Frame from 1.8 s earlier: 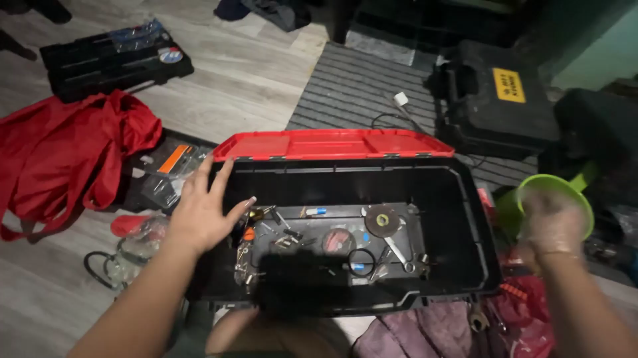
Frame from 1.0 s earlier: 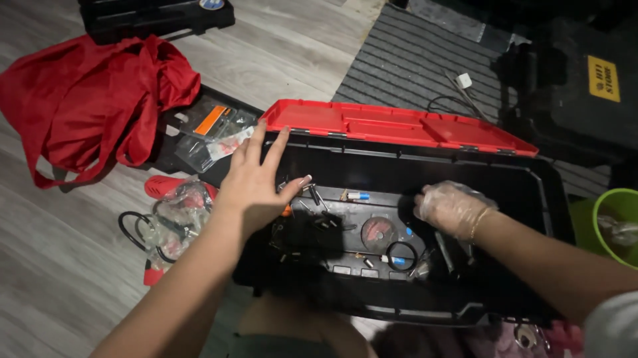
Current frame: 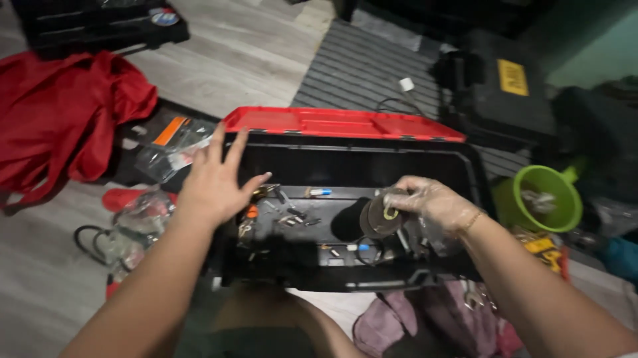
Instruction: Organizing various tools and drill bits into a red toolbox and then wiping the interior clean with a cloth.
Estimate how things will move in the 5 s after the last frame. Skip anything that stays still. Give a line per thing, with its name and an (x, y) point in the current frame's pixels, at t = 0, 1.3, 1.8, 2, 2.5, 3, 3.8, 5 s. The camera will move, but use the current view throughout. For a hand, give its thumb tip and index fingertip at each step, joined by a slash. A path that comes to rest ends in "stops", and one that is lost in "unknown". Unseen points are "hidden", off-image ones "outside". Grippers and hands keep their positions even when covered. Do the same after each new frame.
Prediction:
brown grinding disc with yellow center: (382, 216) (466, 291) stops
silver wrench: (403, 239) (403, 239) (403, 239) (403, 239) (403, 239) (378, 215) hidden hidden
right hand: (390, 200)/(391, 199) (400, 224)/(395, 217) (369, 254)/(340, 245) (365, 259)/(341, 246) (392, 214)/(396, 212) (386, 221)/(380, 216) (494, 221)/(486, 220) (380, 255)/(367, 253)

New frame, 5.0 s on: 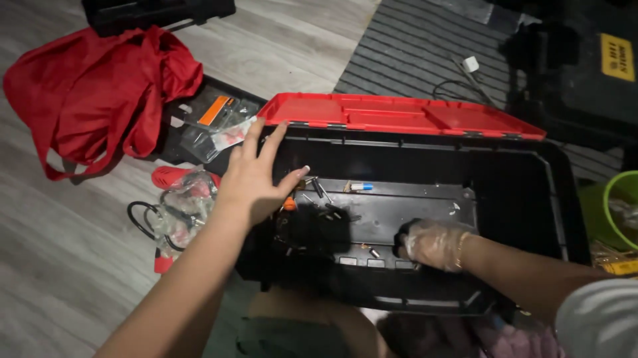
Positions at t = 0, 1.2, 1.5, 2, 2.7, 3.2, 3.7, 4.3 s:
black toolbox with red lid: (404, 209) (408, 206) (400, 206) (394, 210) (387, 211) (441, 260) stops
red and black DIY drill bit case: hidden hidden hidden (579, 264) (601, 271) outside outside outside
left hand: (304, 173)/(281, 122) (309, 174)/(286, 119) (307, 173)/(284, 119) (306, 172)/(287, 120) (302, 166)/(282, 117) outside outside/(484, 326) outside/(515, 332)
right hand: (424, 256)/(409, 252) (333, 242)/(337, 229) (397, 224)/(386, 203) outside/(637, 261) outside outside (530, 349)/(500, 313) outside/(528, 330)

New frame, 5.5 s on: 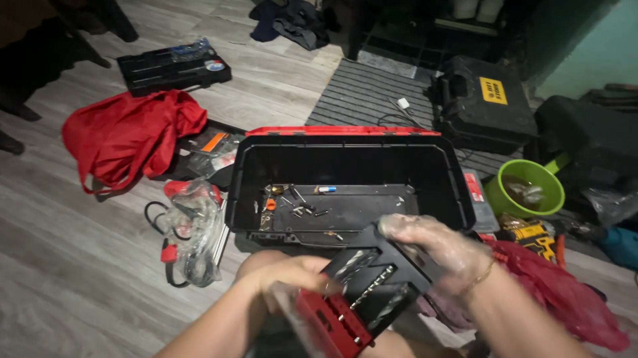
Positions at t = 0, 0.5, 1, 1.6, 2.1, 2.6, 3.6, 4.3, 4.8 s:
red and black DIY drill bit case: (361, 286) (340, 226) (360, 204) (382, 209) (388, 208) (382, 209) (379, 206) (376, 198) (393, 197)
dark drill bit: hidden (445, 224) (428, 176) (399, 195) (372, 213) (372, 210) (372, 205) (371, 202) (385, 203)
thin metal drill bit: hidden (437, 199) (472, 166) hidden hidden hidden (412, 183) (401, 184) (403, 181)
left hand: (333, 289)/(348, 288) (326, 236)/(342, 227) (350, 239)/(363, 213) (374, 250)/(381, 232) (379, 247)/(385, 231) (376, 242)/(381, 224) (373, 243)/(379, 224) (379, 246)/(393, 227) (390, 238)/(394, 213)
right hand: (406, 234)/(389, 229) (445, 206)/(436, 206) (457, 183)/(451, 173) (405, 214)/(411, 181) (392, 200)/(393, 183) (412, 193)/(417, 190) (397, 196)/(410, 176) (434, 196)/(419, 186) (409, 204)/(408, 196)

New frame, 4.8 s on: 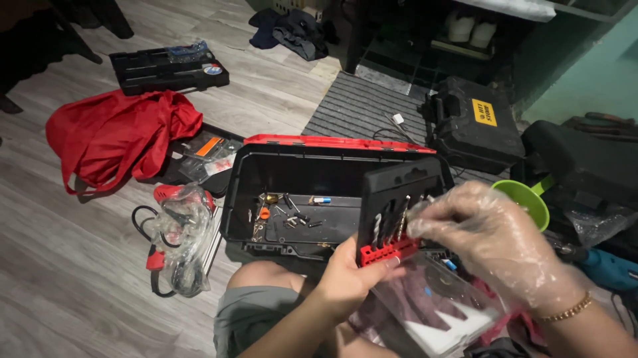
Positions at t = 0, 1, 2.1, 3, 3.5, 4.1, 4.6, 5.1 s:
red and black DIY drill bit case: (397, 217) (399, 223) (399, 221) (398, 245) (356, 220) (368, 230) stops
dark drill bit: (388, 223) hidden hidden hidden (342, 214) (354, 221) hidden hidden
thin metal drill bit: (411, 203) (416, 197) hidden hidden (473, 220) (458, 212) hidden hidden
left hand: (392, 258)/(397, 233) (397, 269)/(403, 239) (401, 270)/(399, 248) (395, 276)/(396, 261) (330, 272)/(364, 237) (330, 289)/(365, 243) (337, 238)/(362, 237) (351, 240)/(360, 241)
right hand: (417, 227)/(415, 219) (403, 228)/(410, 227) (396, 252)/(396, 247) (432, 210)/(434, 211) (475, 182)/(459, 175) (425, 223)/(432, 193) (439, 203)/(414, 196) (385, 221)/(385, 210)

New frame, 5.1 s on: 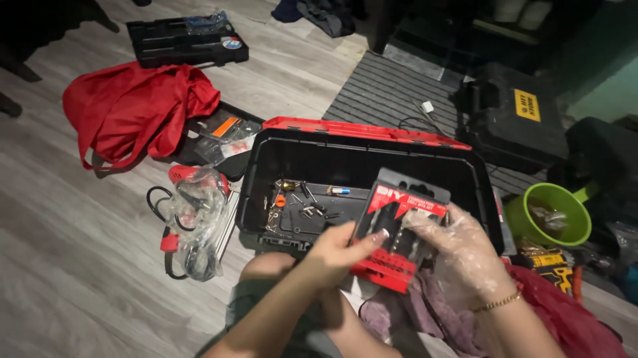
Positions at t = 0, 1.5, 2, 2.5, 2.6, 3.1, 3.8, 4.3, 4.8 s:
black toolbox with red lid: (364, 191) (342, 182) stops
red and black DIY drill bit case: (397, 231) (279, 134) stops
left hand: (379, 238)/(387, 240) (267, 143)/(263, 145) stops
right hand: (417, 220)/(417, 208) (303, 215)/(307, 217) (326, 187)/(318, 186) (305, 190)/(308, 201) (301, 195)/(310, 208) (303, 194)/(303, 194) (313, 193)/(318, 196) (321, 197)/(320, 193) (321, 171)/(321, 181)

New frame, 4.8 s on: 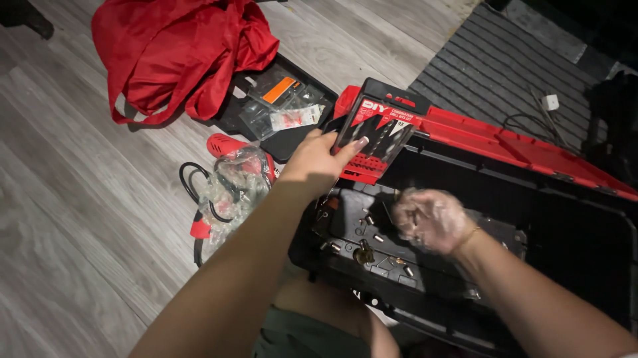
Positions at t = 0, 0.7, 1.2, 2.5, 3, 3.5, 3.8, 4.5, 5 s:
right hand: (415, 194)/(412, 207) (390, 203)/(395, 205) (378, 240)/(377, 226) (395, 238)/(409, 249) (399, 257)/(394, 242) (336, 241)/(325, 237) (353, 240)/(341, 236) (340, 229)/(345, 233) (331, 242)/(334, 243)

